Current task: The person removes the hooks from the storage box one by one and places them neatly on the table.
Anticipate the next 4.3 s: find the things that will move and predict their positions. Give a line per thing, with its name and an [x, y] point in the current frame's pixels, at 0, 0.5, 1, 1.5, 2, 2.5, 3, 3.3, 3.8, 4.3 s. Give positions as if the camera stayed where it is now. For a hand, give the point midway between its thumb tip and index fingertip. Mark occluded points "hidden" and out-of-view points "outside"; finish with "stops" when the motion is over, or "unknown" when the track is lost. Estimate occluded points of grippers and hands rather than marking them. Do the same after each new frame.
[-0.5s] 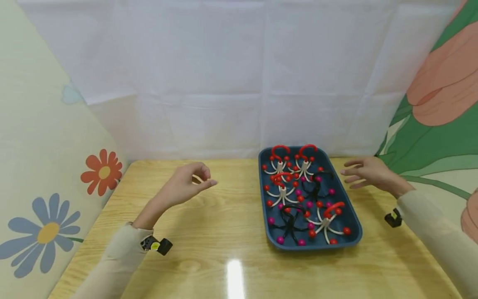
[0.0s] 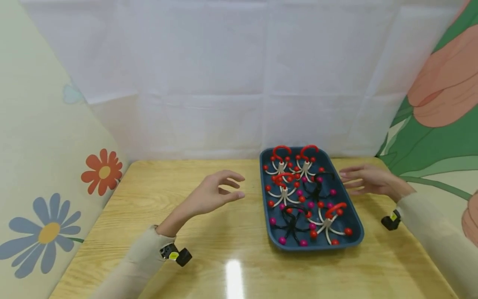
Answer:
left hand: [230, 187] [253, 197] [270, 201] [276, 206] [280, 205] stops

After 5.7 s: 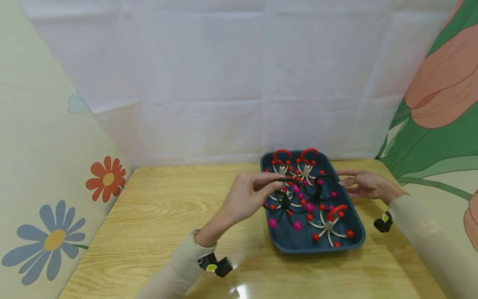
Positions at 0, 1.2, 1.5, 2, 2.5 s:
black hook with pink ball tips: [285, 202] [254, 176] [249, 173] [242, 171] [239, 171]
left hand: [268, 182] [235, 155] [230, 152] [225, 153] [221, 153]

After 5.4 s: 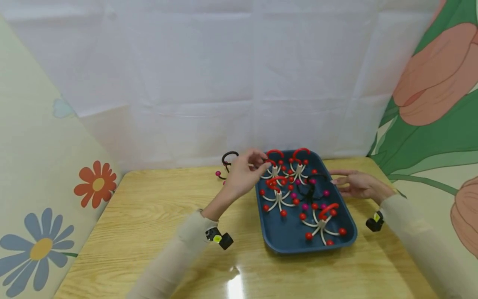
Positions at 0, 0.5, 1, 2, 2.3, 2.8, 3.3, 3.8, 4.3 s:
left hand: [253, 162] [289, 190] [304, 201] [314, 209] [315, 208] [314, 206] stops

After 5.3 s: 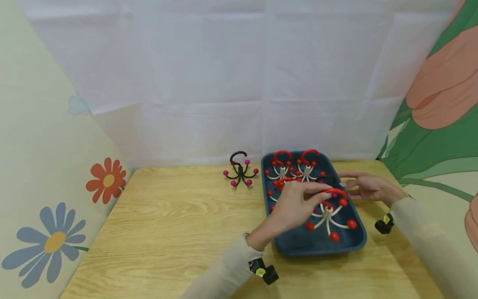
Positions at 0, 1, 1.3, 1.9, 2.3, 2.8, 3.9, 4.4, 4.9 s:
red and cream hook: [328, 213] [288, 189] [270, 181] [241, 169] [223, 167] [213, 167] [213, 171] stops
left hand: [314, 191] [269, 165] [249, 158] [218, 148] [198, 147] [189, 149] [190, 154] stops

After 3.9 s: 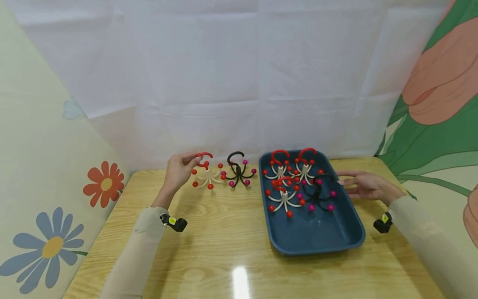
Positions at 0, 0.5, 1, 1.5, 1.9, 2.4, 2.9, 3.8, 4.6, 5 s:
left hand: [188, 156] [188, 156] [188, 156] [189, 154] [195, 151] [214, 155] [239, 164] [265, 177] stops

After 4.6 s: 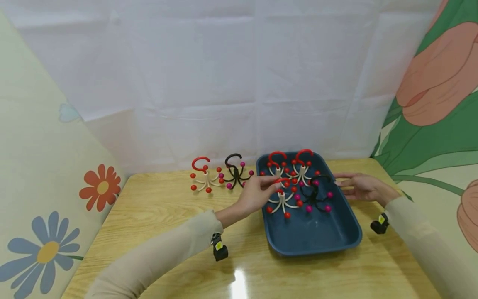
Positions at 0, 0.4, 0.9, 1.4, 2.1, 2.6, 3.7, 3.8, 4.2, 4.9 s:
red and cream hook: [282, 197] [282, 197] [282, 196] [281, 195] [280, 190] [270, 183] [237, 186] [237, 187] [238, 190] [240, 198]
left hand: [265, 180] [266, 179] [266, 178] [265, 177] [262, 168] [253, 162] [219, 166] [219, 167] [220, 170] [224, 178]

